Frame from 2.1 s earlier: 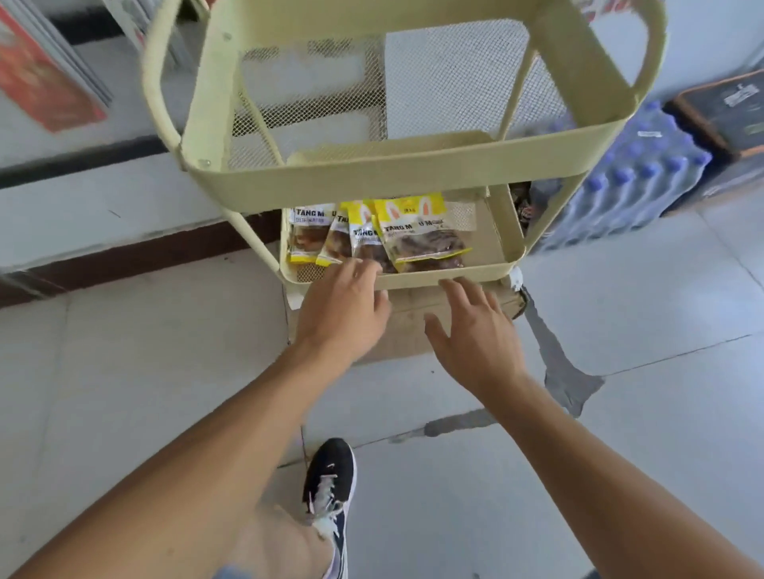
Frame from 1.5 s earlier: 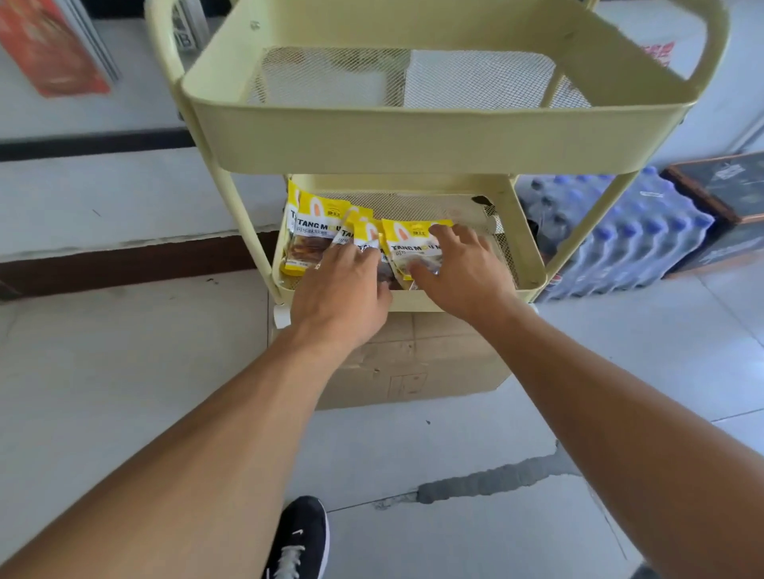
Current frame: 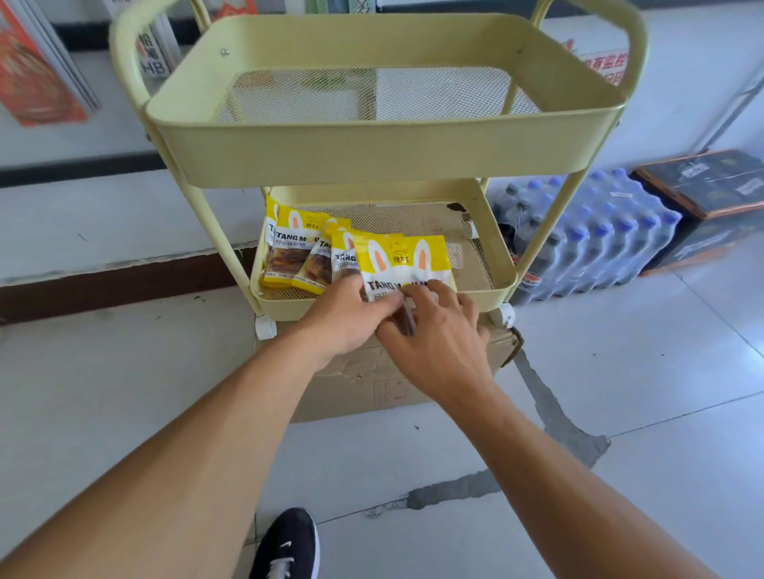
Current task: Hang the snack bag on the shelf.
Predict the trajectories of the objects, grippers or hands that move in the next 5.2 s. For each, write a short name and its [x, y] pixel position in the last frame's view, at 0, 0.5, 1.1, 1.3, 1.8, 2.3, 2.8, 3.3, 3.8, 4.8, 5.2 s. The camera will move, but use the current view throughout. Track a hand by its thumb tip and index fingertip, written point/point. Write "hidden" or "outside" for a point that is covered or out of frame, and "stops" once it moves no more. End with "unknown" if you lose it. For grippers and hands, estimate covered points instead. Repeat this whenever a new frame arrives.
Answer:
yellow gummy snack bag with rabbit ears: [406, 284] [471, 345] [607, 430] outside hidden hidden hidden hidden hidden hidden hidden
left hand: [413, 287]/[395, 291] [443, 344]/[459, 333] [632, 380]/[628, 395] outside unknown
right hand: [386, 316]/[403, 288] [504, 346]/[518, 329] [684, 422]/[629, 416] outside unknown

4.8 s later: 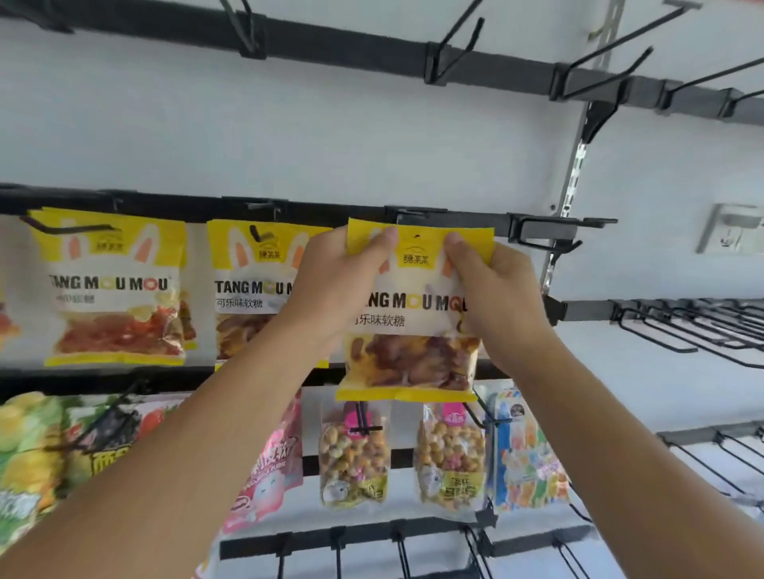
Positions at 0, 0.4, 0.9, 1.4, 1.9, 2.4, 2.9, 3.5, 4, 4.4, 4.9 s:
yellow gummy snack bag with rabbit ears: [414, 310] [407, 305] [399, 294] [395, 287] [397, 283] [397, 283] [397, 283] hidden hidden hidden hidden
left hand: [392, 226]/[386, 268] [389, 230]/[383, 262] [400, 288]/[357, 237] [397, 329]/[375, 274] [336, 357]/[323, 302] outside/[173, 483] unknown
right hand: [450, 234]/[441, 271] [437, 238]/[434, 276] [425, 233]/[430, 267] [425, 235]/[427, 250] [413, 303]/[429, 268] [252, 559]/[253, 474] unknown

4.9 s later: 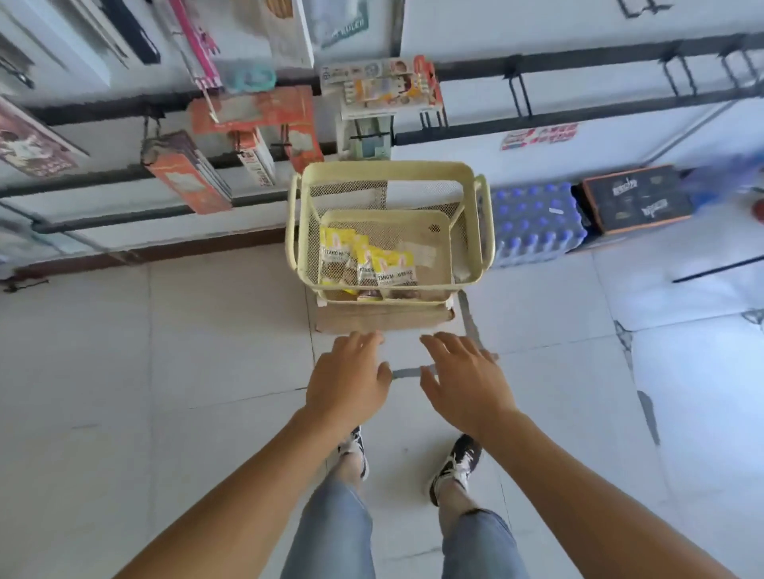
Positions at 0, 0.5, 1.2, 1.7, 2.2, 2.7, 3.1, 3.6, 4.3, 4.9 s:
yellow gummy snack bag with rabbit ears: [395, 272] [395, 272] [395, 272] [395, 272] [393, 278] [395, 277] [396, 268] [410, 324] [426, 372] [485, 439]
left hand: [387, 354]/[381, 330] [382, 386]/[379, 365] [382, 331]/[378, 318] [371, 322]/[367, 310] [378, 320]/[374, 308] [380, 319]/[377, 307] [381, 317]/[378, 306] [399, 321]/[401, 320] [425, 359]/[425, 362] [484, 415]/[486, 422]
right hand: [424, 370]/[426, 342] [430, 393]/[433, 367] [402, 325]/[406, 309] [399, 295]/[407, 277] [391, 294]/[408, 278] [389, 294]/[408, 287] [391, 284]/[406, 271] [413, 330]/[409, 329] [449, 369]/[429, 370] [517, 436]/[494, 434]

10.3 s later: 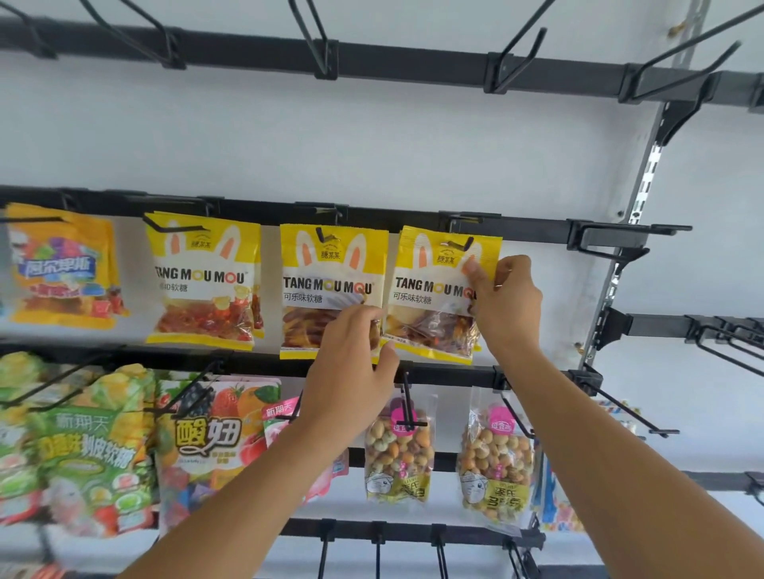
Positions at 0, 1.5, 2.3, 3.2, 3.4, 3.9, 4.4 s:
yellow gummy snack bag with rabbit ears: [438, 295] [443, 279] [443, 279] hidden hidden hidden hidden
left hand: [391, 341]/[383, 308] [226, 550]/[233, 474] unknown
right hand: [472, 257]/[492, 269] [320, 545]/[320, 475] unknown

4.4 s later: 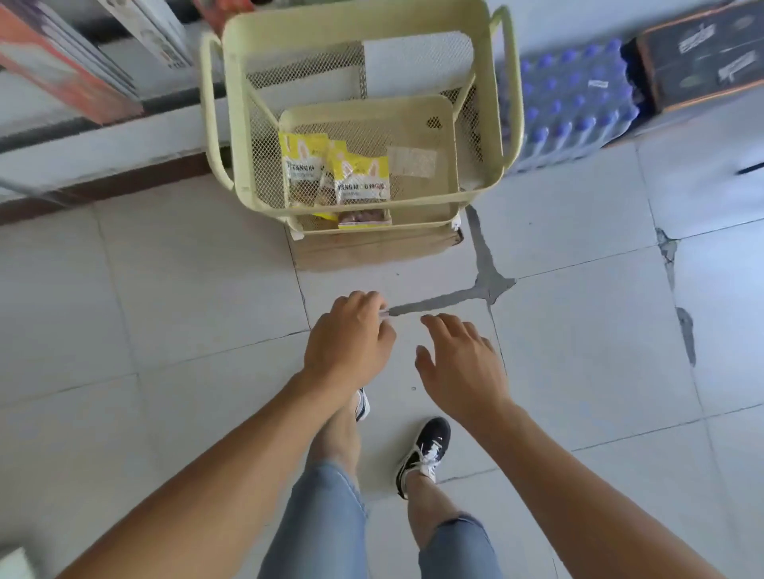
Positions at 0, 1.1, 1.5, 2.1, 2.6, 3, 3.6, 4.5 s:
yellow gummy snack bag with rabbit ears: [363, 190] [363, 190] [363, 190] [363, 189] [362, 186] [339, 213] [395, 268] [488, 392]
left hand: [385, 315]/[380, 302] [355, 245]/[349, 232] [348, 246]/[342, 231] [335, 240]/[329, 223] [338, 232]/[331, 222] [349, 229]/[361, 224] [387, 261]/[389, 244] [491, 386]/[483, 372]
right hand: [421, 348]/[425, 314] [381, 236]/[388, 212] [358, 212]/[380, 182] [332, 218]/[352, 184] [356, 198]/[350, 184] [344, 257]/[336, 239] [402, 284]/[412, 260] [516, 405]/[505, 402]

